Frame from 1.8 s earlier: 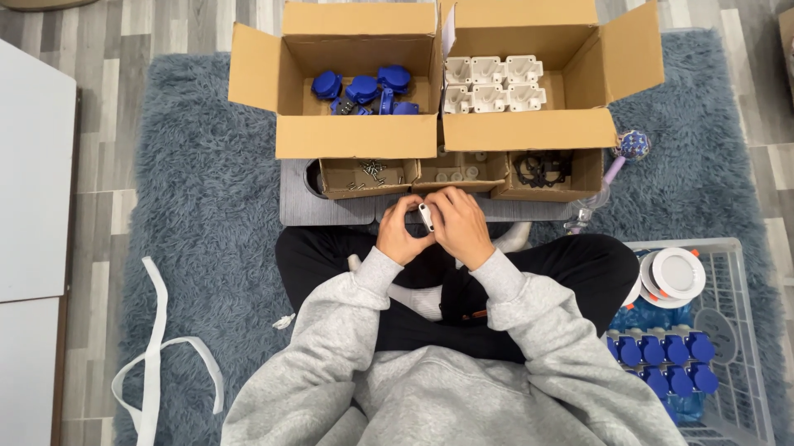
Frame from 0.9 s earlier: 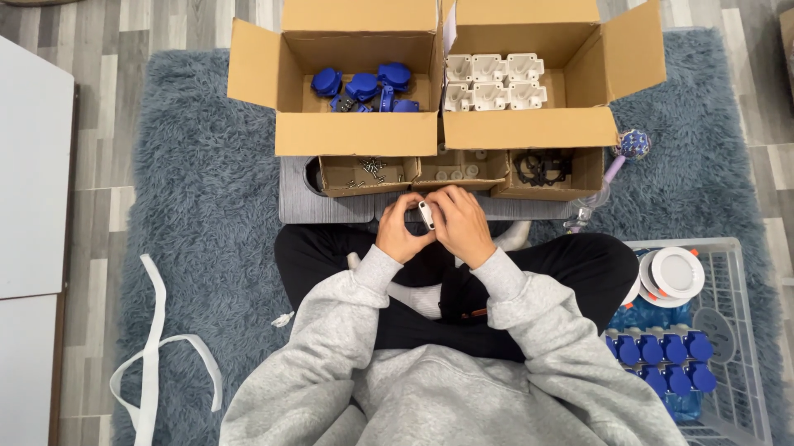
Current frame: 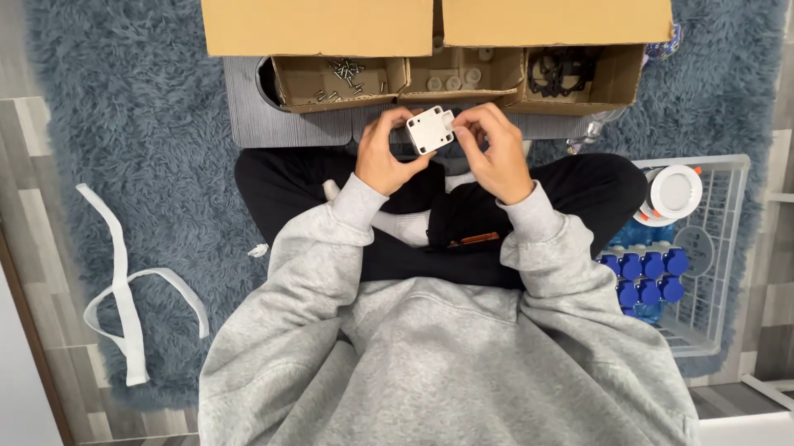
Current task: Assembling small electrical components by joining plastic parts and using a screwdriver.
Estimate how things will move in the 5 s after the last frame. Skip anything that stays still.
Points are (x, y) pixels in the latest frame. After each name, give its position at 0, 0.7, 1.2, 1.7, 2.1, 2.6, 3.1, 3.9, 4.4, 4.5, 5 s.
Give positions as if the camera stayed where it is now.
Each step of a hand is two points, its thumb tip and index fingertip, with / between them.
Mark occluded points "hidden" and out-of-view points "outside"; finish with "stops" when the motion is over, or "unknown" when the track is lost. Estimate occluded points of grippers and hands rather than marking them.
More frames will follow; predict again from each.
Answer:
white plastic socket housing: (429, 130) (418, 135) (415, 139) (421, 135) (413, 130) (413, 134) (408, 141) (408, 141) (409, 139) (408, 138) (414, 135)
left hand: (430, 157)/(410, 118) (426, 159)/(410, 116) (424, 160)/(414, 103) (432, 157)/(416, 105) (428, 152)/(418, 105) (431, 154)/(421, 107) (432, 155)/(414, 113) (430, 155)/(413, 117) (431, 155)/(413, 115) stops
right hand: (458, 127)/(453, 124) (423, 123)/(421, 121) (461, 116)/(456, 113) (458, 121)/(454, 117) (458, 117)/(456, 113) (420, 127)/(415, 125) (409, 126)/(405, 124) (412, 125)/(405, 122) (415, 125)/(411, 123) (414, 127)/(411, 126) (429, 133)/(421, 128)

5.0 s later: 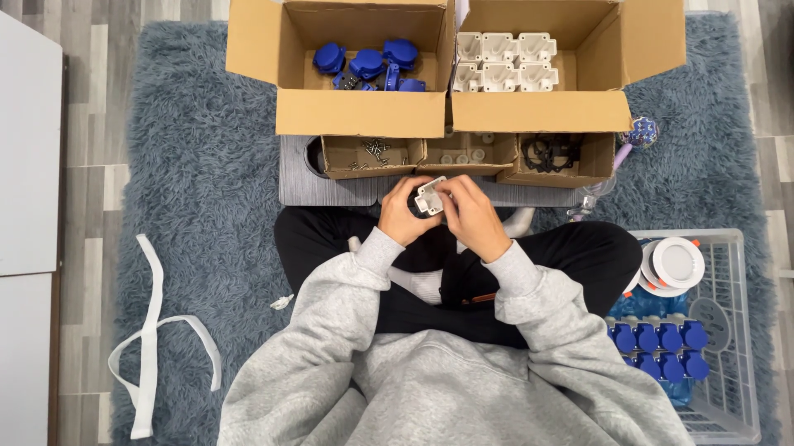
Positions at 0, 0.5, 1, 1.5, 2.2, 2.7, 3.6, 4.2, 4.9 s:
right hand: (442, 195)/(436, 191) (442, 196)/(437, 194) (434, 200)/(430, 198) (441, 198)/(436, 194) (450, 188)/(447, 181) (435, 186)/(433, 184) (447, 199)/(442, 197) (466, 187)/(460, 183) (435, 201)/(431, 200)

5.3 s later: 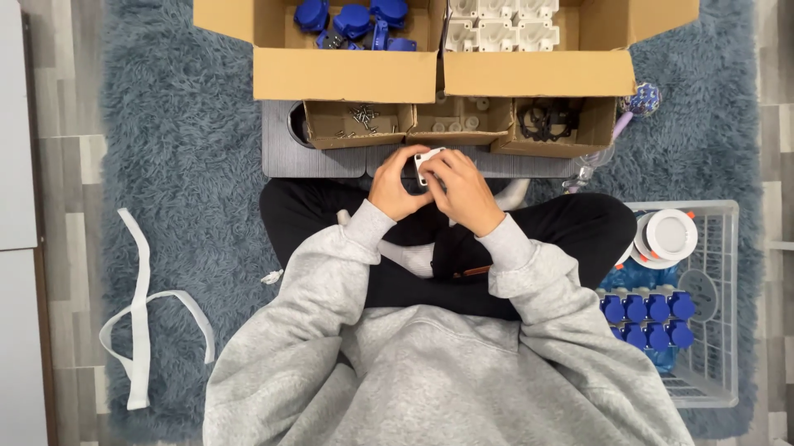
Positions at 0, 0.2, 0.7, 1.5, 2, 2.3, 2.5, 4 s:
white plastic socket housing: (428, 166) (429, 169) (430, 173) (429, 174) (416, 190) (398, 210) (403, 215) (418, 223)
left hand: (435, 193)/(428, 150) (433, 195)/(427, 152) (436, 196)/(427, 153) (435, 198)/(427, 154) (431, 204)/(420, 160) (392, 209)/(399, 186) (408, 235)/(399, 198) (416, 236)/(413, 199)
right hand: (427, 175)/(423, 173) (434, 173)/(430, 170) (447, 169)/(442, 169) (448, 174)/(443, 174) (463, 170)/(460, 165) (467, 168)/(461, 165) (459, 175)/(458, 170) (428, 245)/(430, 195)

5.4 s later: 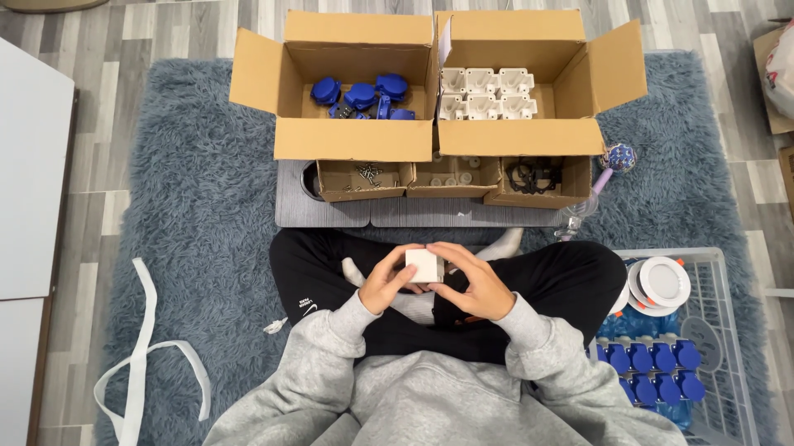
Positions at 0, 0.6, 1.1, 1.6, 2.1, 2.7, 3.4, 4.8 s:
white plastic socket housing: (424, 265) (425, 263) (423, 270) (425, 264) (426, 263) (426, 265) (482, 192) (547, 90)
left hand: (411, 265)/(420, 245) (420, 277)/(420, 245) (417, 272)/(422, 246) (420, 276)/(420, 244) (413, 268)/(418, 238) (425, 283)/(420, 245) (419, 267)/(419, 243) (416, 265)/(415, 250)
right hand: (432, 284)/(428, 247) (435, 282)/(434, 240) (427, 293)/(428, 243) (430, 285)/(428, 244) (431, 283)/(426, 249) (437, 273)/(434, 245) (489, 217)/(495, 184) (559, 102)/(554, 69)

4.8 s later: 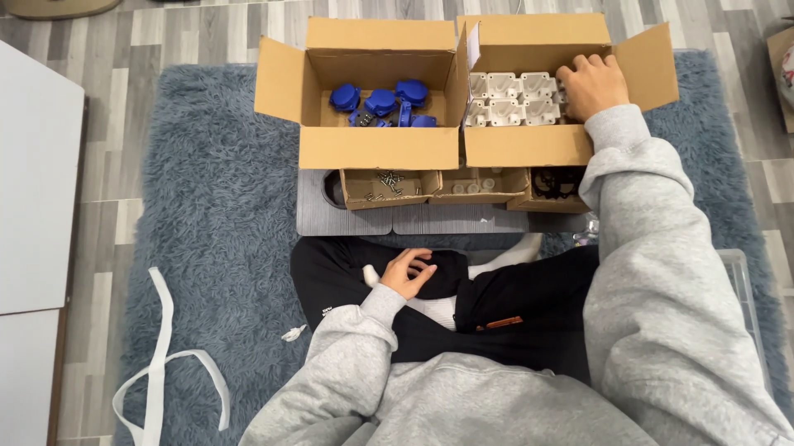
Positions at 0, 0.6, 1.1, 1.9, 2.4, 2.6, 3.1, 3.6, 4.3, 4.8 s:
white socket with blue cap: hidden hidden (671, 420) (667, 416) (708, 313) (553, 251) (443, 229) (448, 213) (451, 220) (449, 223)
left hand: (432, 270)/(431, 254) (431, 269)/(429, 254) (432, 272)/(430, 256) (431, 273)/(429, 258) (438, 271)/(439, 255) (451, 270)/(450, 245) (445, 246)/(434, 216) (449, 230)/(442, 201) (444, 222)/(449, 211) (453, 222)/(439, 216)
right hand: (574, 106)/(569, 74) (703, 213)/(734, 192) (686, 386)/(724, 408) (647, 405)/(659, 403) (724, 323)/(727, 295) (564, 258)/(556, 232) (495, 228)/(496, 210) (482, 232)/(487, 213) (443, 236)/(455, 203) (441, 238)/(451, 206)

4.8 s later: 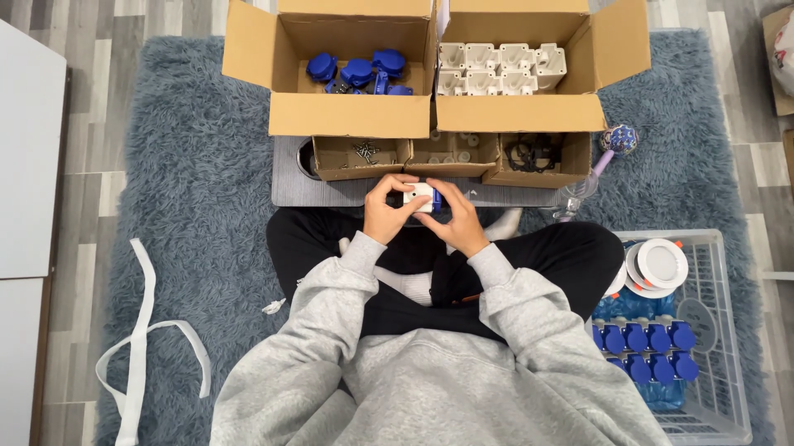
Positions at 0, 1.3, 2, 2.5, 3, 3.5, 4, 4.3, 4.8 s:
left hand: (427, 198)/(414, 192) (413, 201)/(413, 178) (409, 202)/(419, 184) (412, 200)/(416, 190) (412, 200)/(417, 190) (437, 174)/(430, 171) (437, 206)/(430, 192) (428, 205)/(427, 193) (425, 205)/(421, 192)
right hand: (416, 214)/(426, 181) (415, 214)/(426, 182) (414, 213)/(425, 181) (414, 213)/(425, 180) (414, 213)/(424, 180) (412, 212)/(426, 182) (414, 211)/(424, 181) (422, 223)/(431, 184) (610, 165)/(631, 151)

